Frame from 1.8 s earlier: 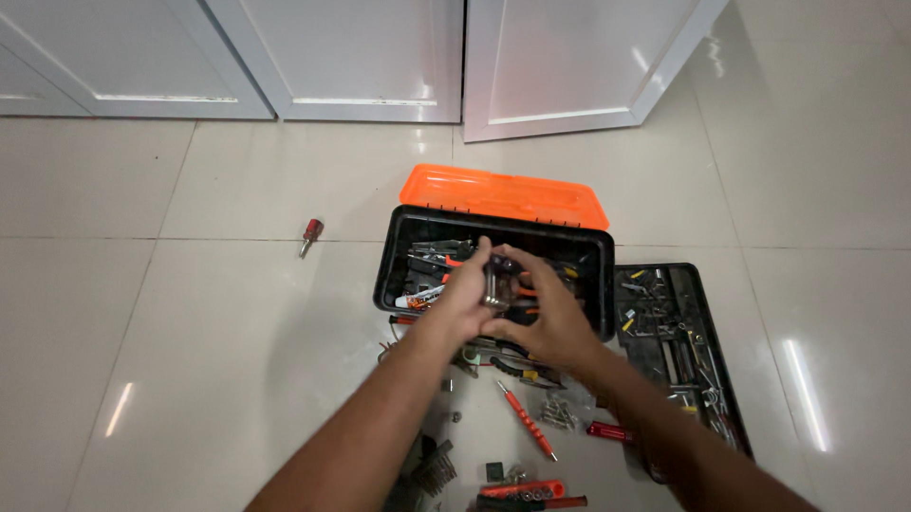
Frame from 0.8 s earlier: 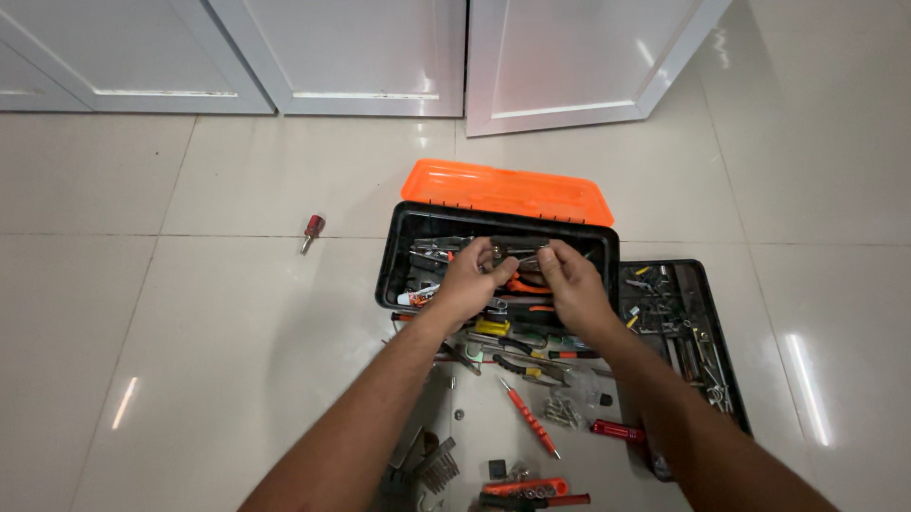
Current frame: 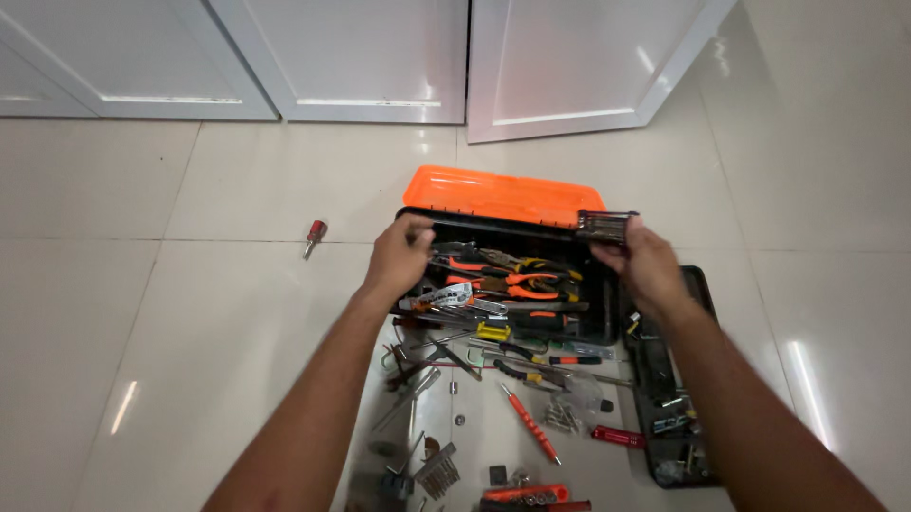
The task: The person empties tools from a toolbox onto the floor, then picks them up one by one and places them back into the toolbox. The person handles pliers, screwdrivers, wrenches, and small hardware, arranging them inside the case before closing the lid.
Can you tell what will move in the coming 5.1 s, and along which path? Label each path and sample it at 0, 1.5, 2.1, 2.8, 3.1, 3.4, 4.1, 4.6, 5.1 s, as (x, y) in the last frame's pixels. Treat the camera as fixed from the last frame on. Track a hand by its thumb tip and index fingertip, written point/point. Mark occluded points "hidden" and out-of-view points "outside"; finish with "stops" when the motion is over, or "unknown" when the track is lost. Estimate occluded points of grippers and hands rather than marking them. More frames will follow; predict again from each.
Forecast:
folding hex key set: (605, 226) (425, 270) stops
small steel wrench: (410, 374) (410, 374) (410, 374) (410, 374) (407, 396) (411, 410) (451, 258) (441, 265) (448, 287)
dark flat metal tool: (455, 357) (439, 364) (466, 276) (443, 287) (443, 287) (443, 287) hidden hidden hidden
left hand: (430, 233)/(429, 226) (403, 236)/(403, 261) (409, 251)/(399, 248) (394, 229)/(385, 234) (343, 289)/(336, 288) (363, 300)/(357, 297) (393, 251)/(380, 248) (412, 262)/(407, 259) (384, 349)/(371, 359)
right hand: (637, 215)/(604, 221) (446, 382)/(455, 376) (465, 280)/(471, 289) (410, 412)/(401, 386) (412, 420)/(412, 392) (423, 432)/(424, 411) (438, 259)/(440, 257) (434, 271)/(444, 273) (422, 359)/(425, 359)

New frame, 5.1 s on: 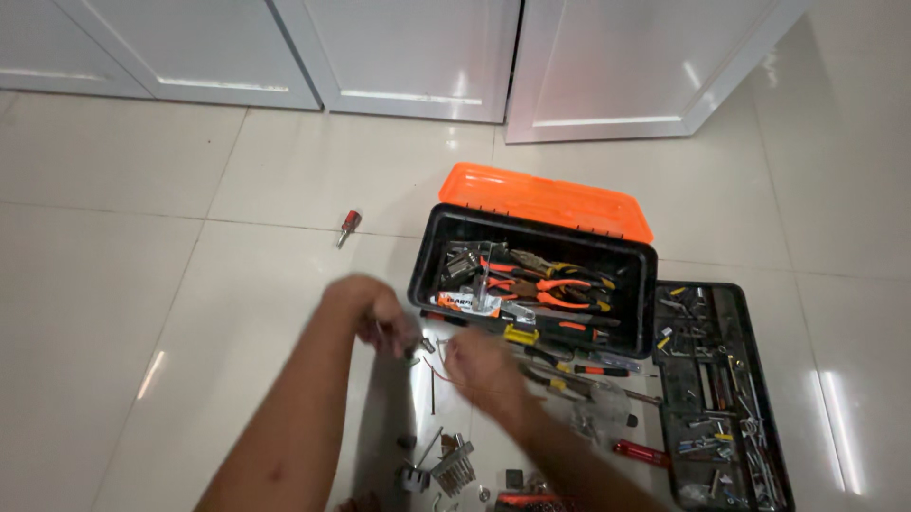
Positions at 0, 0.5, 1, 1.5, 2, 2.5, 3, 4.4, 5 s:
yellow and black pliers: (552, 383) (552, 383) (552, 383) (552, 383) (552, 383) (552, 383) (542, 399) (514, 264) (470, 278)
long metal file: (612, 388) (612, 388) (612, 388) (612, 388) (612, 388) (612, 388) (612, 388) (553, 386) (581, 403)
orange and black precision screwdriver: (446, 319) (439, 348) (474, 357) (539, 227) (507, 245) hidden hidden hidden hidden
left hand: (416, 341)/(402, 350) (392, 277)/(387, 274) (485, 284)/(488, 285) (466, 242)/(463, 245) (457, 255)/(461, 251) (497, 280)/(483, 289) (440, 408)/(437, 406) (525, 410)/(516, 389) (582, 400)/(582, 406)
right hand: (453, 355)/(456, 354) (462, 364)/(464, 356) (493, 388)/(505, 396) (521, 250)/(525, 258) (492, 273)/(502, 286) (503, 320)/(517, 323) (544, 424)/(539, 380) (537, 250)/(533, 251) (555, 352)/(570, 350)

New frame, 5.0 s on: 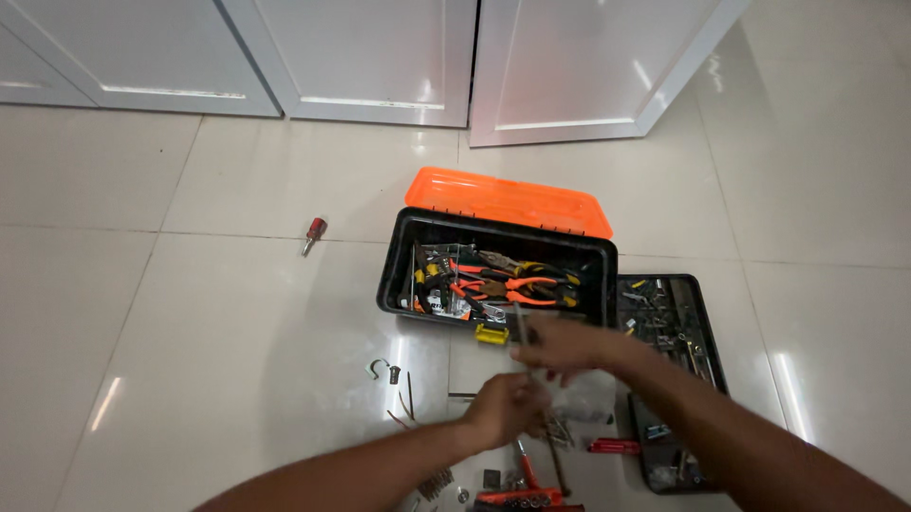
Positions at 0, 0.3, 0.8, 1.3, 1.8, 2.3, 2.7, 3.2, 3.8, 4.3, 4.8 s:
long metal file: (538, 398) (569, 340) (543, 266) (499, 259) (509, 263) stops
thin green screwdriver: hidden hidden hidden (545, 354) (545, 354) (545, 354) (545, 354) (535, 395) (494, 286) (460, 249) (454, 260)
gray square plastic grid: (390, 490) (390, 490) (390, 490) (390, 490) (390, 490) (425, 467) (449, 451) (476, 432) (485, 453) stops
left hand: (544, 398)/(545, 404) (522, 325)/(516, 348) (461, 310)/(446, 273) (436, 294)/(424, 265) (427, 298)/(424, 284) (409, 479)/(398, 458) (392, 491)/(393, 473) (459, 435)/(464, 401) (506, 328)/(514, 326) (454, 281)/(417, 268) (437, 288)/(429, 283)
right hand: (516, 352)/(531, 350) (539, 299)/(540, 307) (502, 282)/(499, 253) (532, 275)/(530, 269) (578, 447)/(572, 419) (580, 441)/(572, 415) (575, 396)/(576, 376) (567, 431)/(564, 410) (503, 335)/(498, 337) (484, 285)/(495, 275) (474, 307)/(481, 301)

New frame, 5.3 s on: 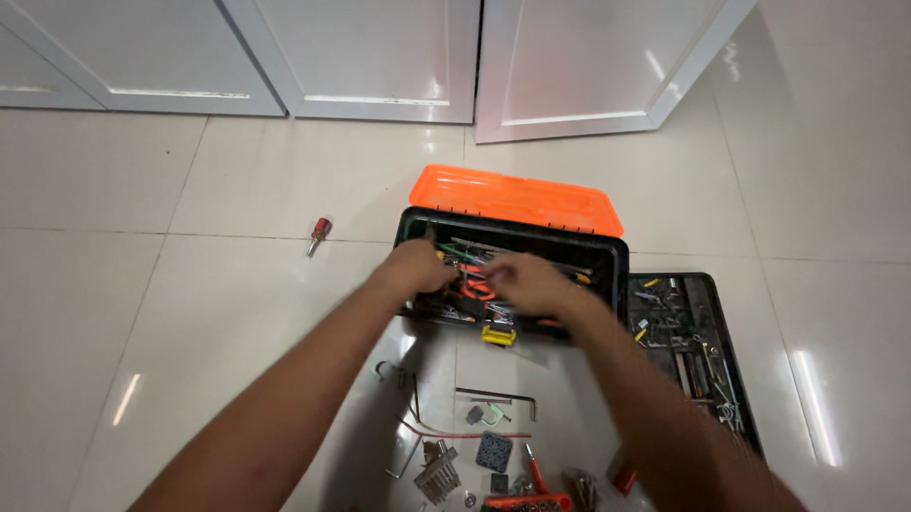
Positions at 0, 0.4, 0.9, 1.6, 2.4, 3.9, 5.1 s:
gray square plastic grid: (494, 452) (494, 452) (494, 452) (494, 452) (486, 406) (425, 352) (425, 352)
left hand: (452, 277)/(429, 271) (441, 267)/(450, 250) (431, 280)/(457, 260) (427, 420)/(425, 401) (480, 417)/(484, 403) (332, 238)/(323, 221) (458, 270)/(468, 251)
right hand: (493, 288)/(482, 277) (551, 389)/(553, 378) (535, 408)/(541, 396) (487, 337)/(491, 329) (498, 382)/(491, 409) (536, 428)/(540, 419) (537, 500)/(523, 478)

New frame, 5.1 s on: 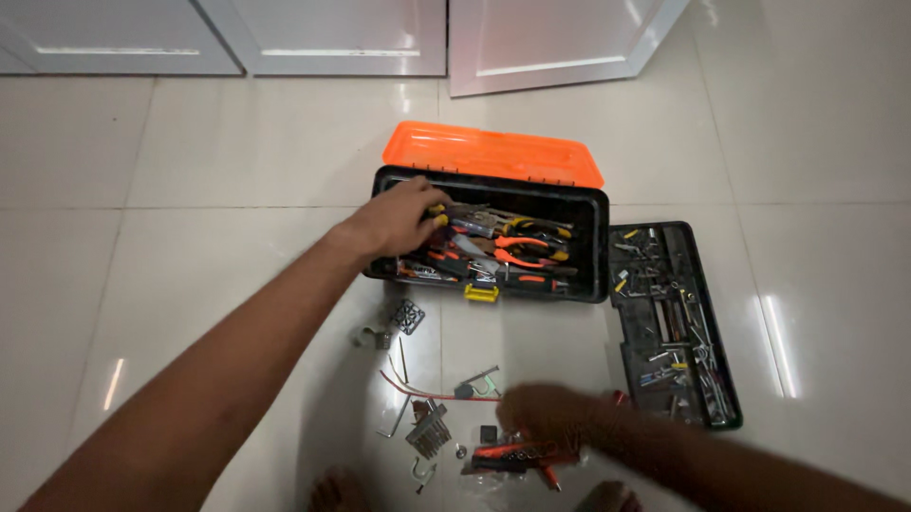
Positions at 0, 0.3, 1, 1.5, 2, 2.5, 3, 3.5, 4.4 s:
orange socket holder with sockets: (512, 451) (512, 451) (529, 451) (530, 421) (540, 337) (546, 255) (512, 220) (509, 211) (524, 238)
black tube handle: hidden hidden (515, 342) (543, 315) stops
left hand: (441, 225)/(451, 204) (470, 308)/(469, 317) (514, 466)/(515, 448) (537, 446)/(537, 427) (541, 353)/(531, 347) (526, 261)/(537, 252) (506, 233)/(511, 223) (508, 231)/(510, 214) (517, 249)/(524, 227)
right hand: (526, 447)/(512, 428) (515, 477)/(500, 454) (518, 366)/(528, 349) (704, 294)/(705, 295) (673, 286)/(691, 280) (659, 205)/(669, 204) (525, 248)/(525, 240) (523, 248)/(533, 236) (547, 218)/(551, 206)

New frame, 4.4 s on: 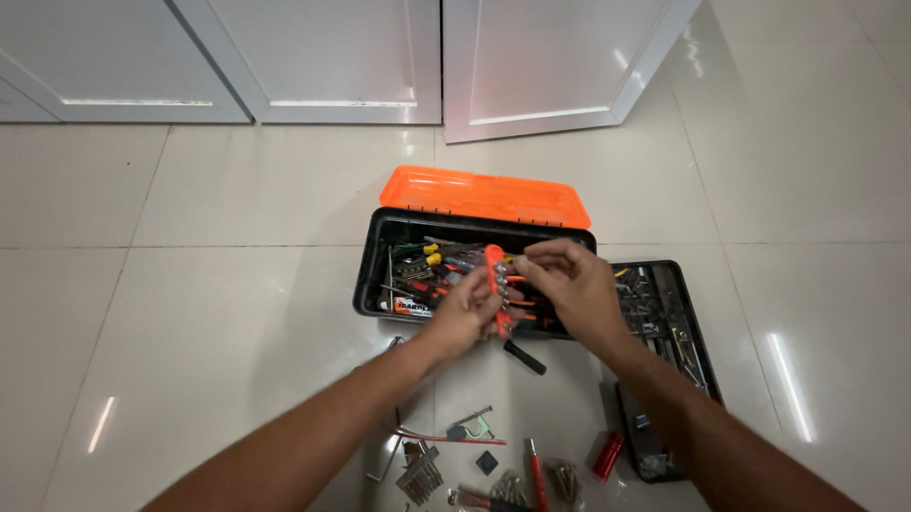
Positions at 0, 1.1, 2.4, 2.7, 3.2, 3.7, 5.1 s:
orange socket holder with sockets: (498, 289) (507, 314) (480, 283) (477, 282) (476, 280) (429, 258) (475, 293)
left hand: (501, 295)/(507, 273) (500, 337)/(525, 299) (481, 288)/(489, 271) (477, 291)/(482, 271) (479, 288)/(483, 273) (428, 260)/(436, 243) (475, 298)/(491, 274)
right hand: (525, 266)/(529, 254) (534, 283)/(522, 268) (503, 309)/(507, 300) (498, 310)/(506, 295) (492, 312)/(499, 292) (449, 407)/(456, 402) (489, 289)/(492, 274)

